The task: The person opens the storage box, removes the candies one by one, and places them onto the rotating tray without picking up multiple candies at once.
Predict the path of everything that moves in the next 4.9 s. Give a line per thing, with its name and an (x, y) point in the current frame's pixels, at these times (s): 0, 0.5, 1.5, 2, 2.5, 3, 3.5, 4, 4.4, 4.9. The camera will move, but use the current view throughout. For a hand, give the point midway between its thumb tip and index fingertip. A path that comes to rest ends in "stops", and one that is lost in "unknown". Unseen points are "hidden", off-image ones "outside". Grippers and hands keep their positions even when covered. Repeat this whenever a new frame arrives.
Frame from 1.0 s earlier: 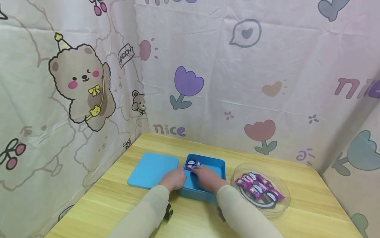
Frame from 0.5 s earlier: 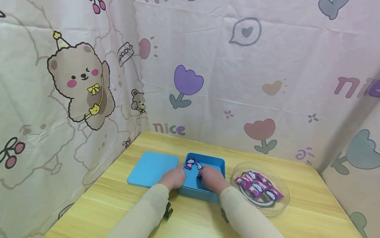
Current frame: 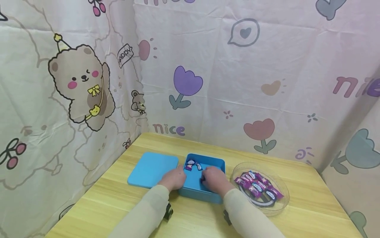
purple wrapped candy: (202, 178) (205, 176) (264, 185) (265, 192) (266, 192) (267, 195) (268, 199) stops
right hand: (199, 183) (200, 180) (258, 191) (261, 197) (262, 195) (248, 188) (221, 180) (202, 175) (194, 173) (192, 171)

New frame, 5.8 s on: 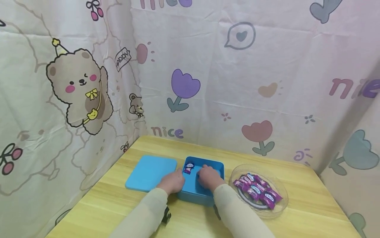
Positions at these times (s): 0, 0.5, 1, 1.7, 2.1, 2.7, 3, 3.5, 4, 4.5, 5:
purple wrapped candy: hidden hidden (204, 173) (236, 180) (237, 184) hidden hidden hidden (238, 190) stops
purple wrapped candy: (189, 165) (189, 165) (189, 165) (189, 165) (189, 165) (189, 165) (189, 165) (189, 165) (189, 166) (190, 169) (197, 175)
purple wrapped candy: (188, 171) (188, 171) (188, 171) (188, 171) (188, 171) (188, 171) (188, 171) (188, 171) (187, 170) (188, 173) (195, 178)
right hand: (195, 178) (198, 180) (199, 176) (232, 182) (232, 187) (227, 179) (214, 176) (193, 174) (185, 173) (186, 173) (192, 179)

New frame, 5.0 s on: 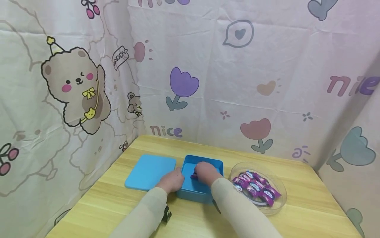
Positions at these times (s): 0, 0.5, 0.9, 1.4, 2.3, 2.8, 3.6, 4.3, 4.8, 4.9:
purple wrapped candy: (196, 173) (202, 177) (204, 175) (221, 172) (247, 192) (246, 193) hidden hidden (247, 196) (247, 196)
purple wrapped candy: (194, 177) (200, 180) (201, 180) (202, 179) (202, 179) (202, 179) (202, 179) (200, 179) stops
right hand: (191, 177) (198, 177) (201, 176) (215, 175) (245, 196) (243, 196) (214, 185) (196, 187) (190, 186) (190, 185)

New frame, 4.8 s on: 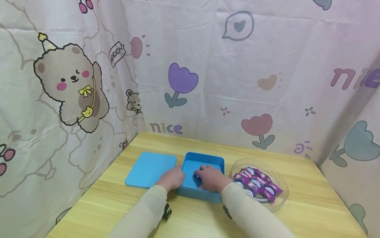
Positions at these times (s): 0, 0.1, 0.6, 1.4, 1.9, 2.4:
purple wrapped candy: (198, 176) (198, 176) (201, 177) (206, 177) (228, 172) (258, 187)
right hand: (191, 183) (190, 183) (195, 182) (201, 182) (223, 176) (253, 197)

